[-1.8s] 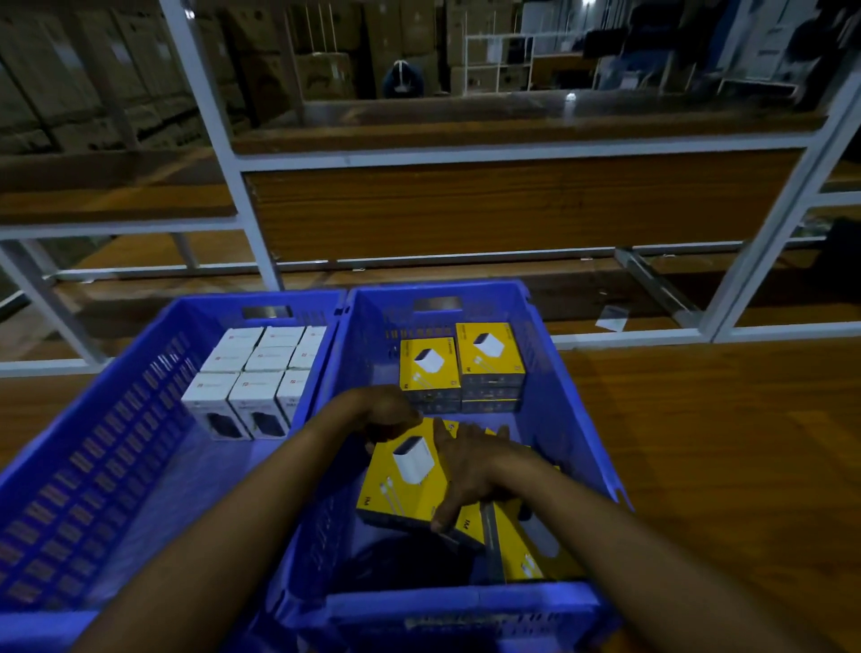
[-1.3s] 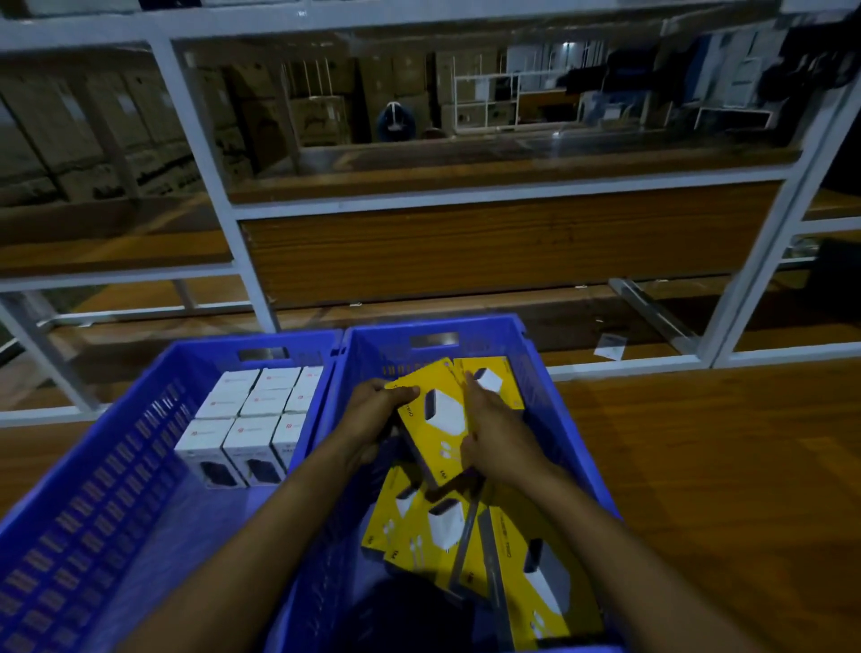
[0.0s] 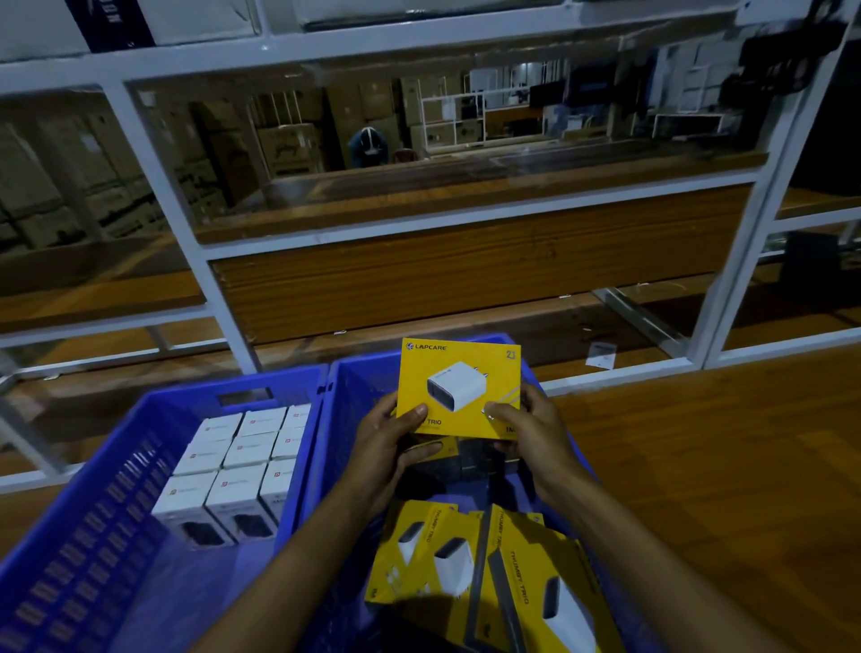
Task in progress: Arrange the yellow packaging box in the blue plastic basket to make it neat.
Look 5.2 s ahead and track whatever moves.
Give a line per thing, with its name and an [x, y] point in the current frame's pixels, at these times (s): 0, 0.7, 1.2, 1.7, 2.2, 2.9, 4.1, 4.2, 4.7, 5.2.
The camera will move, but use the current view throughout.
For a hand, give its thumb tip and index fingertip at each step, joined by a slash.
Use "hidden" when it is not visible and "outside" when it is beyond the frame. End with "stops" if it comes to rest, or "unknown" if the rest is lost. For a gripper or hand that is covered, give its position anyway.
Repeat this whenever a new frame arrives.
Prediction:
yellow charger box: [459, 389] [390, 433] [437, 401] [431, 415] [425, 438] [422, 417] [411, 442] stops
yellow charger box: [445, 571] [445, 571] [445, 571] [445, 571] [445, 571] [445, 571] [445, 571] [442, 581] [441, 577] [441, 502]
left hand: [425, 411]/[428, 394] [339, 400]/[385, 392] [379, 392]/[403, 393] [381, 406]/[388, 405] [397, 427]/[402, 432] [413, 461]/[393, 417] [419, 499]/[415, 491] [414, 527]/[405, 532] [418, 538]/[405, 549] [421, 462]/[402, 467]
right hand: [483, 402]/[492, 383] [420, 463]/[398, 428] [444, 443]/[465, 392] [461, 424]/[461, 440] [435, 461]/[439, 462] [443, 435]/[441, 423] [447, 504]/[468, 504] [441, 546]/[463, 514] [451, 567]/[483, 545] [454, 468]/[465, 459]

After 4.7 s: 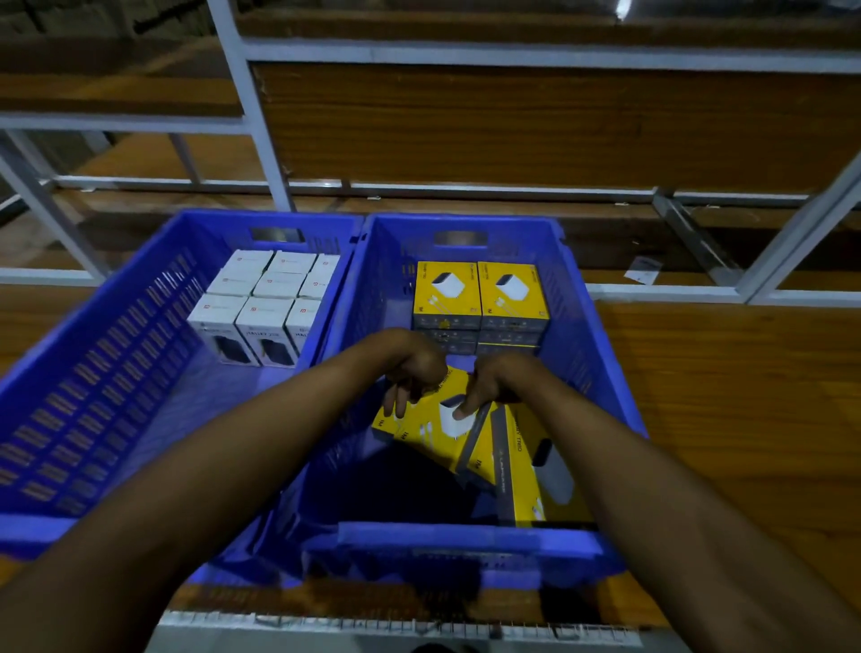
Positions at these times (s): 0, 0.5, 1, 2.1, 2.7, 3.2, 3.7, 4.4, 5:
yellow charger box: [445, 419] [458, 356] [461, 240] [468, 224] [411, 254] [413, 250] [473, 228] [473, 262] [526, 263]
left hand: [428, 388]/[414, 396] [444, 322]/[426, 322] [426, 251]/[425, 242] [431, 247]/[416, 211] [406, 252]/[417, 264] [393, 242]/[427, 250] [433, 248]/[433, 239] [432, 257]/[429, 268] [506, 314]/[495, 295]
right hand: [453, 417]/[486, 407] [474, 336]/[486, 331] [487, 256]/[481, 256] [490, 254]/[490, 241] [437, 321]/[414, 238] [424, 322]/[408, 243] [489, 255]/[482, 235] [494, 286]/[485, 296] [521, 288]/[521, 290]

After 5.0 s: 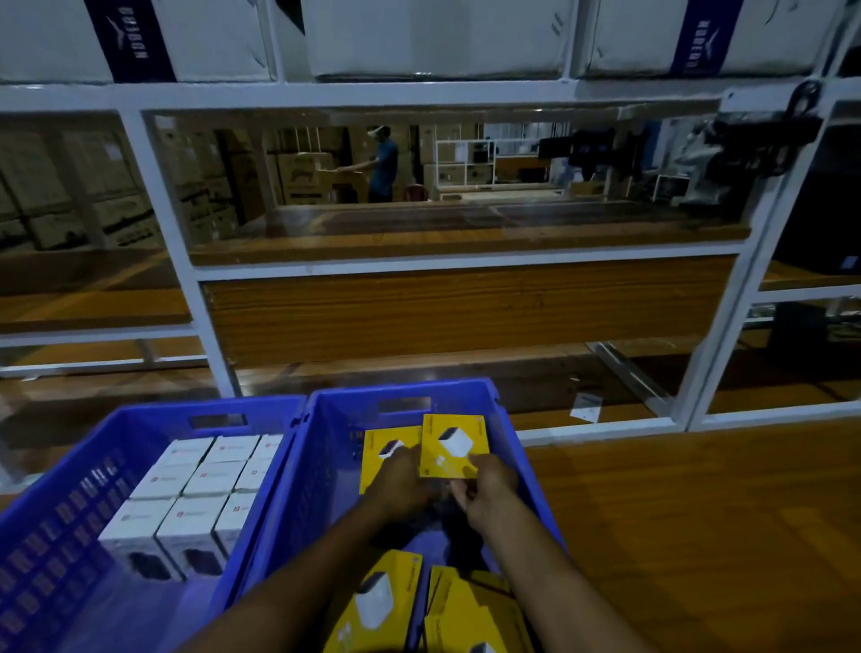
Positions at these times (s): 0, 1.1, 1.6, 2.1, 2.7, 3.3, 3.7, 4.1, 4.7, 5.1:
yellow charger box: [375, 603] [375, 603] [376, 613] [387, 559] [391, 418] [410, 408] [379, 420] [360, 432] [412, 428] [377, 464]
left hand: [452, 487]/[441, 463] [391, 482]/[382, 469] [359, 571]/[351, 588] [398, 514]/[365, 509] [364, 418]/[370, 414] [382, 424]/[382, 411] [366, 423]/[373, 411] [343, 415]/[377, 417] [380, 443]/[374, 407] [343, 464]/[355, 452]
right hand: [463, 456]/[465, 455] [462, 469]/[460, 469] [408, 556]/[412, 554] [416, 505]/[424, 519] [432, 437]/[429, 441] [430, 430]/[430, 422] [410, 459]/[408, 410] [402, 478]/[378, 424] [393, 464]/[397, 456] [395, 490]/[397, 496]

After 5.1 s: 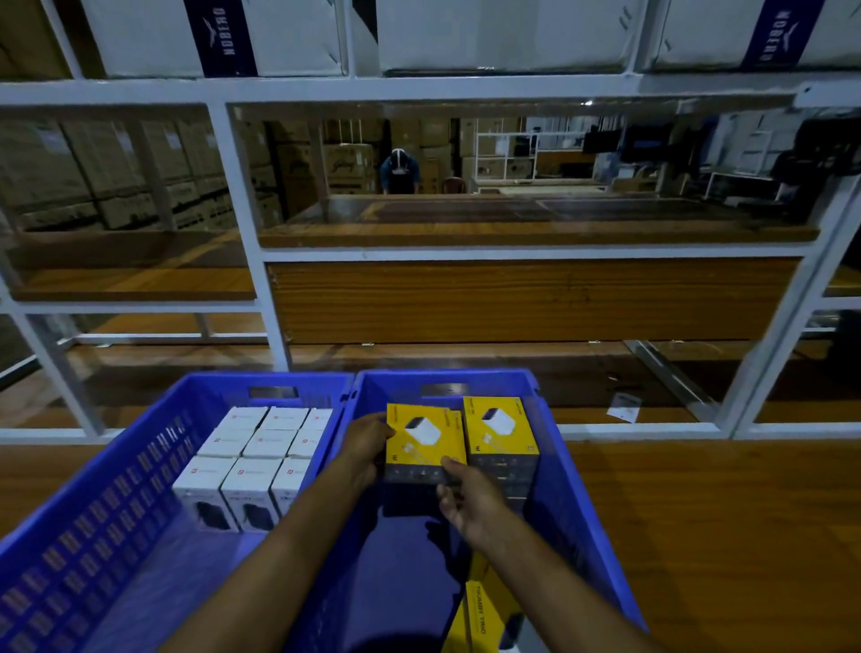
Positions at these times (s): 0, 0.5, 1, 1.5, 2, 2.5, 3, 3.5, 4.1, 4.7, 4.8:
yellow charger box: [425, 439] [437, 430] stops
yellow charger box: [502, 623] [502, 623] [502, 623] [502, 623] [502, 623] outside [493, 495] [472, 438] [445, 438] [479, 423] [485, 432]
left hand: [389, 439]/[401, 428] [432, 469]/[401, 414] [425, 463]/[408, 403] [432, 493]/[413, 450] [458, 566]/[454, 572] [437, 589]/[425, 603] [462, 446]/[469, 449] [435, 403]/[435, 400] [438, 424]/[454, 436] [440, 422]/[447, 397] [447, 426]/[453, 403]
right hand: [438, 466]/[439, 473] [470, 453]/[469, 453] [504, 418]/[489, 432] [486, 509]/[491, 515] [469, 565]/[476, 573] [472, 608]/[492, 597] [504, 426]/[504, 427] [499, 445]/[487, 437] [457, 474]/[462, 420] [512, 427]/[505, 420] [518, 434]/[503, 430]

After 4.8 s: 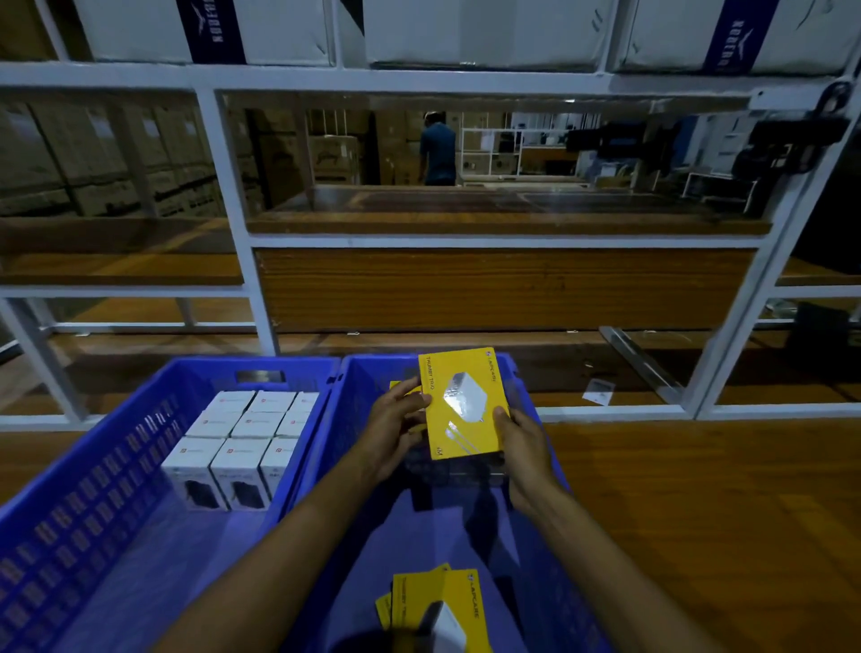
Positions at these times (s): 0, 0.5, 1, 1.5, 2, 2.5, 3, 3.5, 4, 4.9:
yellow charger box: [464, 403] [469, 482] [471, 516] [484, 512] stops
yellow charger box: [439, 617] [439, 617] [439, 617] [439, 617] [439, 617] [439, 630] [459, 466] [450, 397] [427, 405] [419, 489]
left hand: [430, 403]/[435, 382] [437, 479]/[440, 476] [447, 529]/[445, 531] [445, 527]/[461, 521] [444, 564]/[439, 563] [444, 569]/[442, 564] [452, 424]/[440, 437] [421, 371]/[431, 376] [436, 402]/[454, 413] unknown
right hand: [496, 409]/[482, 406] [499, 499]/[498, 515] [487, 539]/[485, 517] [495, 546]/[489, 499] [450, 584]/[466, 570] [456, 565]/[462, 556] [466, 436]/[476, 430] [478, 412]/[472, 411] [438, 452]/[452, 399] unknown

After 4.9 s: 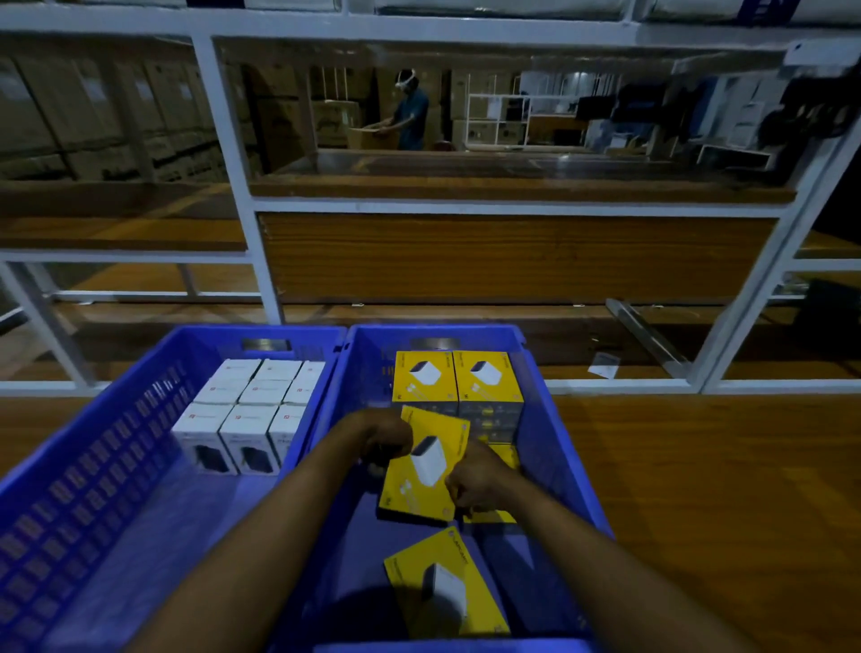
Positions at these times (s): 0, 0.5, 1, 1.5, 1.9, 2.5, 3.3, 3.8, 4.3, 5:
yellow charger box: [429, 451] [423, 486] stops
yellow charger box: [444, 590] [444, 590] [444, 590] [444, 590] [444, 590] [458, 584] [455, 364] [421, 346] [483, 370] [517, 474]

